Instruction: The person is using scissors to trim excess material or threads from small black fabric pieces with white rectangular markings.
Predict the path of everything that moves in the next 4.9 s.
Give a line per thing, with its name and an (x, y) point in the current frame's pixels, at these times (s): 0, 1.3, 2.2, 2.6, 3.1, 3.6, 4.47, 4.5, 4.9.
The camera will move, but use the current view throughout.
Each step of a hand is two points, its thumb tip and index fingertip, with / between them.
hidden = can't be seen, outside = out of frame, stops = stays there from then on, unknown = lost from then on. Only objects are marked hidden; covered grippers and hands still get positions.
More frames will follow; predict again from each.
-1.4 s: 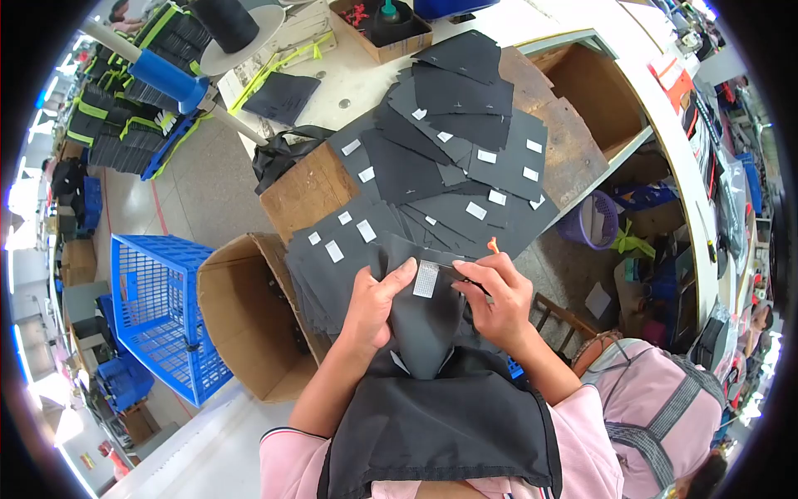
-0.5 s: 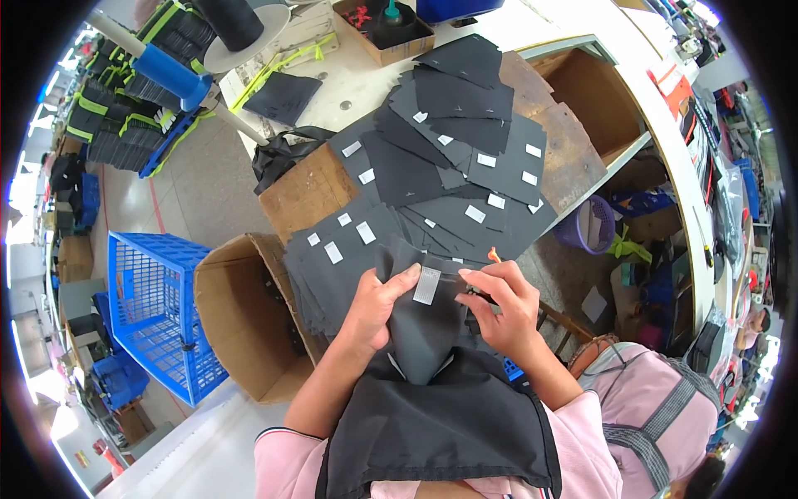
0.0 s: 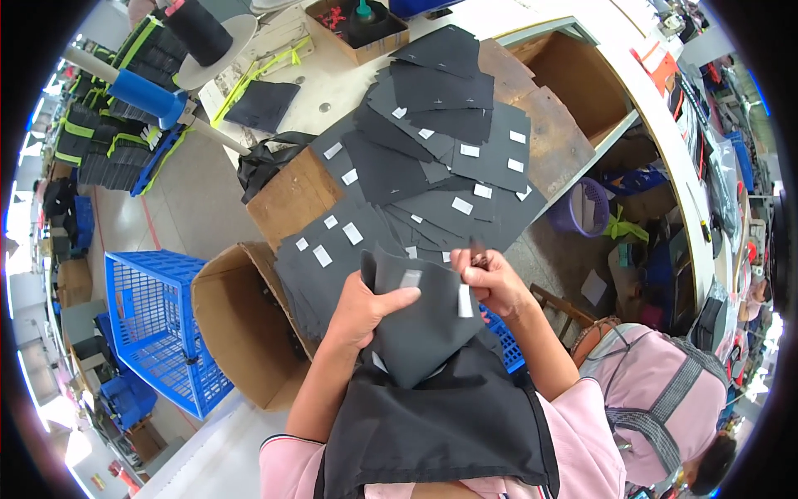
thread snips with orange ribbon: (478, 256) (463, 294) (490, 285) (473, 250) (473, 257) (454, 317) (457, 318) (459, 317) (464, 309)
black fabric piece with white tabs: (419, 314) (418, 320) (416, 310) (400, 281) (411, 274) (419, 277) (416, 270) (416, 268) (425, 274)
left hand: (415, 291)/(411, 271) (419, 274)/(414, 257) (384, 291)/(386, 253) (370, 283)/(375, 265) (414, 307)/(410, 285) (415, 299)/(412, 281) (413, 286)/(407, 274) (412, 284)/(408, 271) (417, 306)/(407, 251)
right hand: (462, 273)/(459, 275) (457, 300)/(458, 283) (455, 299)/(446, 285) (444, 252)/(458, 259) (454, 266)/(472, 241) (468, 328)/(456, 308) (472, 323)/(463, 308) (472, 323)/(465, 307) (454, 319)/(454, 297)

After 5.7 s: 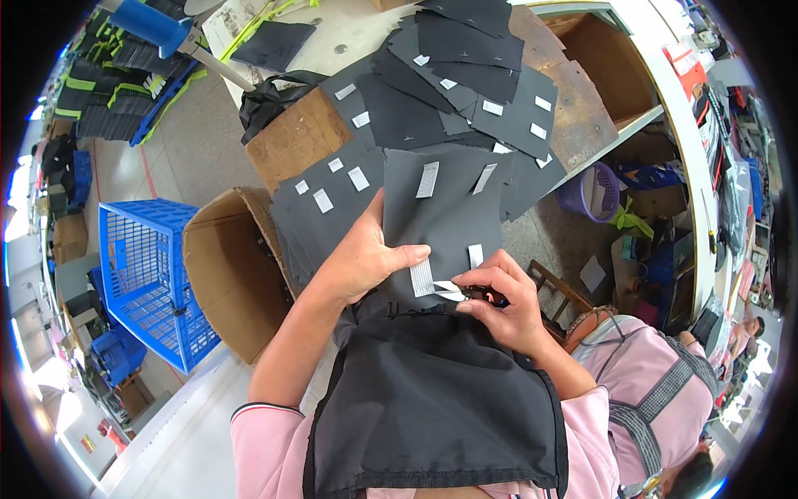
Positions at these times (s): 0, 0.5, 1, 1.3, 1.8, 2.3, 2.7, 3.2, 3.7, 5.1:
thread snips with orange ribbon: (469, 293) (466, 287) (461, 287) (456, 287) (517, 202) (419, 177) (412, 196) (442, 188) (452, 240) (480, 60)
black fabric piece with white tabs: (441, 227) (439, 224) (440, 222) (432, 218) (345, 215) (352, 215) (365, 215) (308, 237) (223, 302) hidden
stack of black fabric pieces: (328, 213) (328, 213) (328, 213) (328, 213) (350, 225) (346, 221) (345, 224) (289, 261) (225, 315) hidden
left hand: (431, 252)/(415, 187) (432, 247)/(413, 182) (434, 247)/(411, 181) (428, 242)/(405, 181) (337, 250)/(313, 218) (320, 230)/(303, 224) (352, 250)/(316, 239) (297, 277)/(275, 256) (232, 328)/(223, 327) (418, 127)/(408, 90)
right hand: (457, 308)/(459, 280) (461, 296)/(462, 276) (458, 296)/(459, 278) (453, 293)/(455, 272) (496, 198)/(505, 193) (404, 183)/(418, 164) (402, 210)/(409, 174) (429, 198)/(434, 172) (439, 250)/(439, 236) (479, 71)/(489, 49)

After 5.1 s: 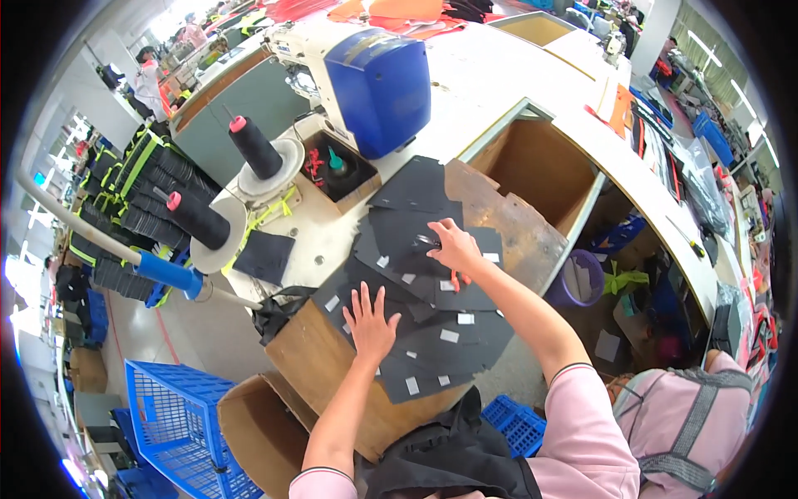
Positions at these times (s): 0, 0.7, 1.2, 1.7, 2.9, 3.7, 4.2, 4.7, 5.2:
thread snips with orange ribbon: (430, 242) (439, 230) (456, 204) (443, 216) (481, 326) (387, 326) (414, 364) (410, 397) (421, 397)
small bundle of black fabric pieces: (413, 186) (413, 186) (412, 194) (431, 218) (384, 367) stops
black fabric piece with white tabs: hidden hidden hidden hidden (388, 339) (396, 368) (383, 407) (389, 429) (390, 433)
left hand: (397, 316)/(381, 289) (411, 263)/(402, 210) (432, 269)/(421, 218) (414, 275)/(401, 233) (368, 371)/(361, 370) (370, 365)/(362, 361) (374, 383)/(379, 374) (382, 405)/(387, 393) (383, 406)/(390, 397)
right hand: (432, 253)/(435, 228) (429, 245)/(426, 229) (439, 207)/(444, 213) (424, 219)/(425, 222) (476, 326)/(475, 310) (391, 337)/(390, 327) (402, 374)/(403, 349) (417, 399)/(409, 390) (420, 400)/(415, 390)

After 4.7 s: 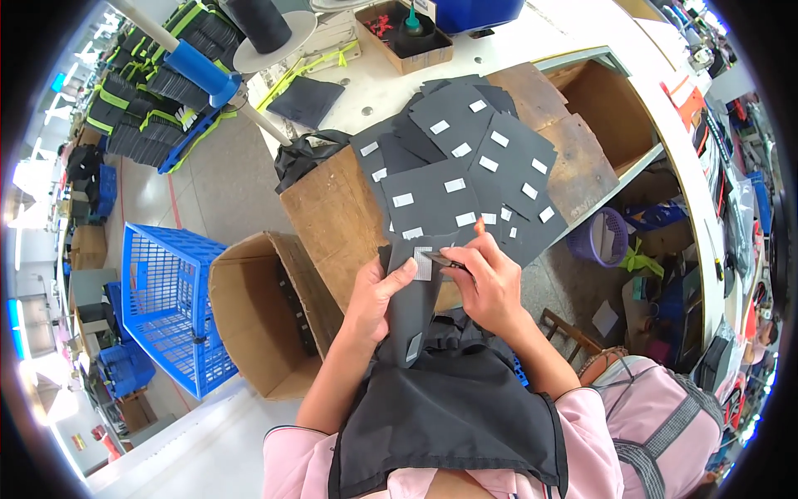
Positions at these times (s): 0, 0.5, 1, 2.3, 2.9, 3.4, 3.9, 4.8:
thread snips with orange ribbon: (446, 261) (461, 263) (464, 261) (488, 276) (467, 260) (465, 310) (479, 299) (456, 312)
black fabric piece with white tabs: (410, 297) (410, 303) (400, 327) (413, 268) (406, 240) (402, 247) (404, 241) (404, 249)
left hand: (413, 262)/(418, 254) (412, 265)/(419, 259) (384, 257)/(412, 252) (386, 231)/(373, 233) (426, 277)/(420, 254) (424, 276)/(419, 254) (419, 272)/(417, 252) (412, 278)/(411, 260)
right hand: (452, 268)/(450, 250) (456, 268)/(458, 250) (448, 273)/(456, 272) (469, 291)/(469, 264) (458, 270)/(469, 252) (462, 315)/(466, 299) (462, 310)/(471, 280) (453, 318)/(458, 303)

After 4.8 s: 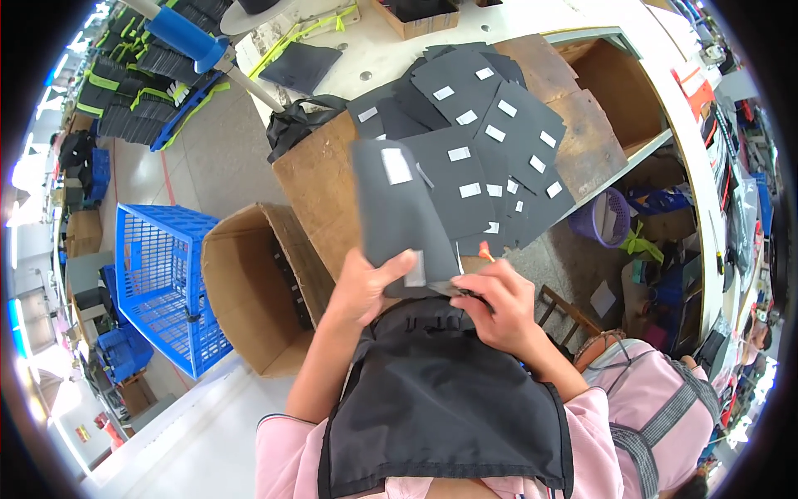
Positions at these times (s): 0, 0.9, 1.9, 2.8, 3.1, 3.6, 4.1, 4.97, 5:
thread snips with orange ribbon: (459, 291) (505, 190) (538, 219) (447, 240) (457, 256) (458, 267) (466, 274) stops
black fabric piece with white tabs: (403, 221) (377, 183) (367, 211) stops
black fabric piece with white tabs: (450, 181) (448, 179) (469, 224) (389, 250) (413, 276) (421, 283) (426, 288) stops
left hand: (412, 253)/(410, 234) (389, 205)/(376, 189) (434, 197)/(403, 130) (397, 217)/(410, 230) (413, 224)/(419, 244) (423, 236)/(422, 253) (430, 243)/(425, 257) (434, 249)/(425, 264) (433, 248)/(425, 264)
right hand: (456, 297)/(462, 281) (500, 196)/(512, 193) (524, 226)/(519, 215) (439, 246)/(439, 222) (458, 266)/(462, 246) (465, 275)/(469, 260) (471, 282)/(473, 267) stops

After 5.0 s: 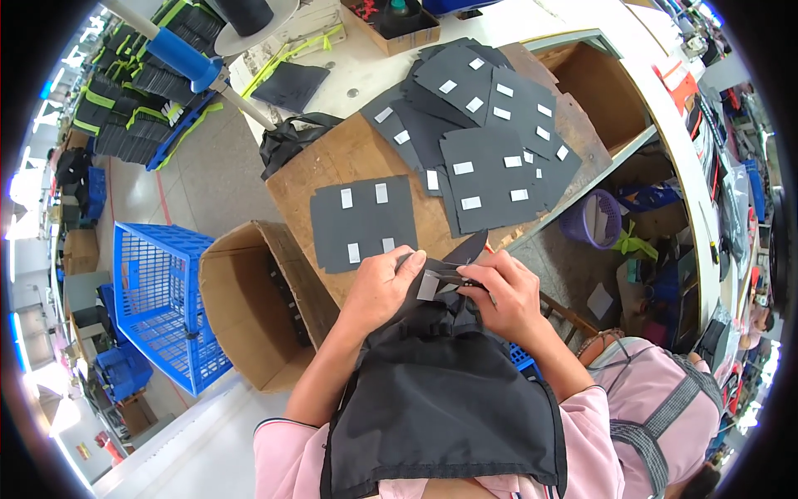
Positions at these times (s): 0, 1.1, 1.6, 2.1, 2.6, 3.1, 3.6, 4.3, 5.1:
thread snips with orange ribbon: (456, 278) (453, 278) (446, 277) (474, 259) (458, 262) (485, 246) (452, 272) (496, 274) (448, 283)
black fabric piece with white tabs: (420, 291) (416, 291) (415, 292) (405, 296) (407, 291) (403, 280) (391, 246) (402, 239) (407, 235)
left hand: (422, 251)/(415, 268) (421, 252)/(410, 271) (420, 250)/(412, 269) (408, 233)/(415, 247) (420, 260)/(420, 247) (409, 249)/(404, 233) (370, 212)/(372, 204) (415, 268)/(397, 229) (410, 270)/(402, 228)
right hand: (463, 285)/(462, 271) (457, 286)/(456, 266) (461, 286)/(458, 271) (454, 271)/(467, 260) (456, 268)/(459, 249) (471, 248)/(475, 233) (438, 273)/(428, 280) (465, 271)/(475, 261) (447, 288)/(452, 275)

